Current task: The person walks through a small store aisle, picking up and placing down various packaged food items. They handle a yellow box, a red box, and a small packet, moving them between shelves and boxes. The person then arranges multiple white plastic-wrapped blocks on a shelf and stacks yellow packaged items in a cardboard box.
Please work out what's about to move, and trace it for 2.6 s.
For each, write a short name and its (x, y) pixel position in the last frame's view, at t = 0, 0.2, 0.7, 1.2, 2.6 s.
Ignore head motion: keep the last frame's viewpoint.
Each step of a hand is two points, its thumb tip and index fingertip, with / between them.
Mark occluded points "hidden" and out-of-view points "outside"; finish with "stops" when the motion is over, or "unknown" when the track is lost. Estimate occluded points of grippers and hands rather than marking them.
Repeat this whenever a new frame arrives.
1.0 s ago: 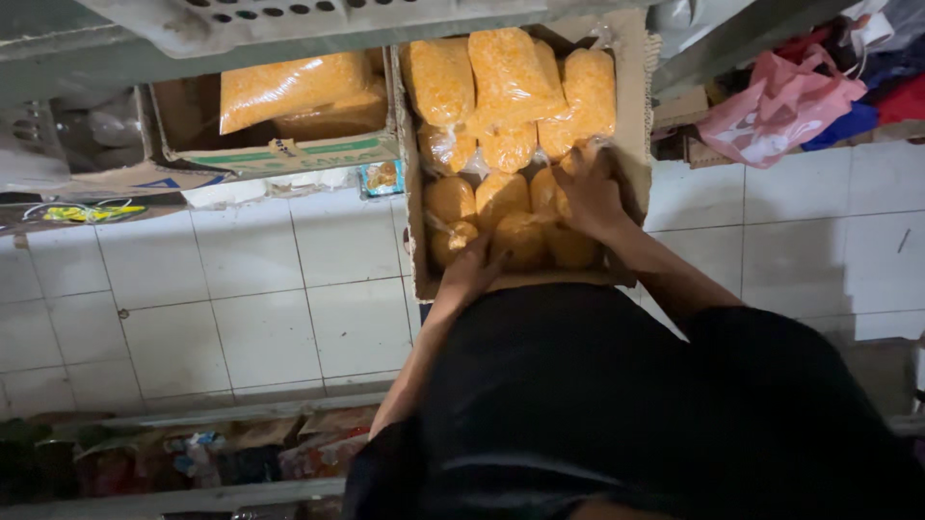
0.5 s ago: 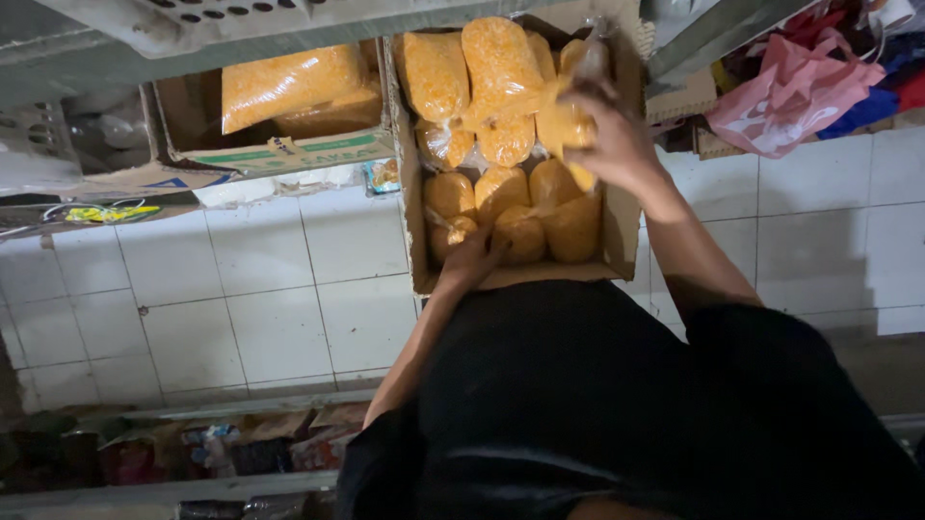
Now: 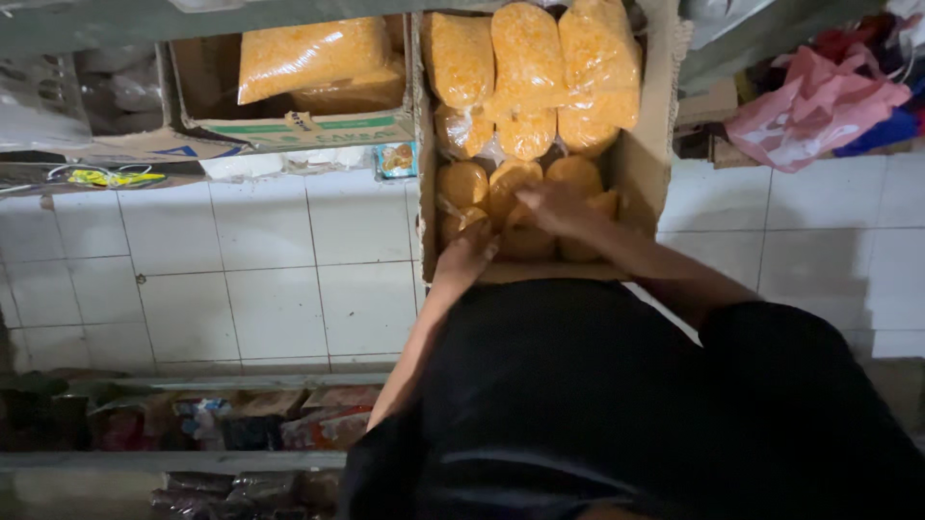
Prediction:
bag of yellow crumbs: (526, 237) (522, 234) (505, 188) (492, 159) (528, 143)
bag of yellow crumbs: (590, 231) (590, 231) (590, 231) (576, 214) (597, 159)
bag of yellow crumbs: (461, 227) (461, 227) (461, 227) (459, 207) (466, 167)
left hand: (497, 241)/(485, 221) (482, 240)/(477, 219) (425, 228)/(421, 207) (494, 223)/(480, 207) (482, 165)/(482, 160)
right hand: (533, 198)/(525, 184) (529, 215)/(524, 206) (515, 208)/(496, 172) (565, 209)/(557, 196) (521, 192)/(513, 175)

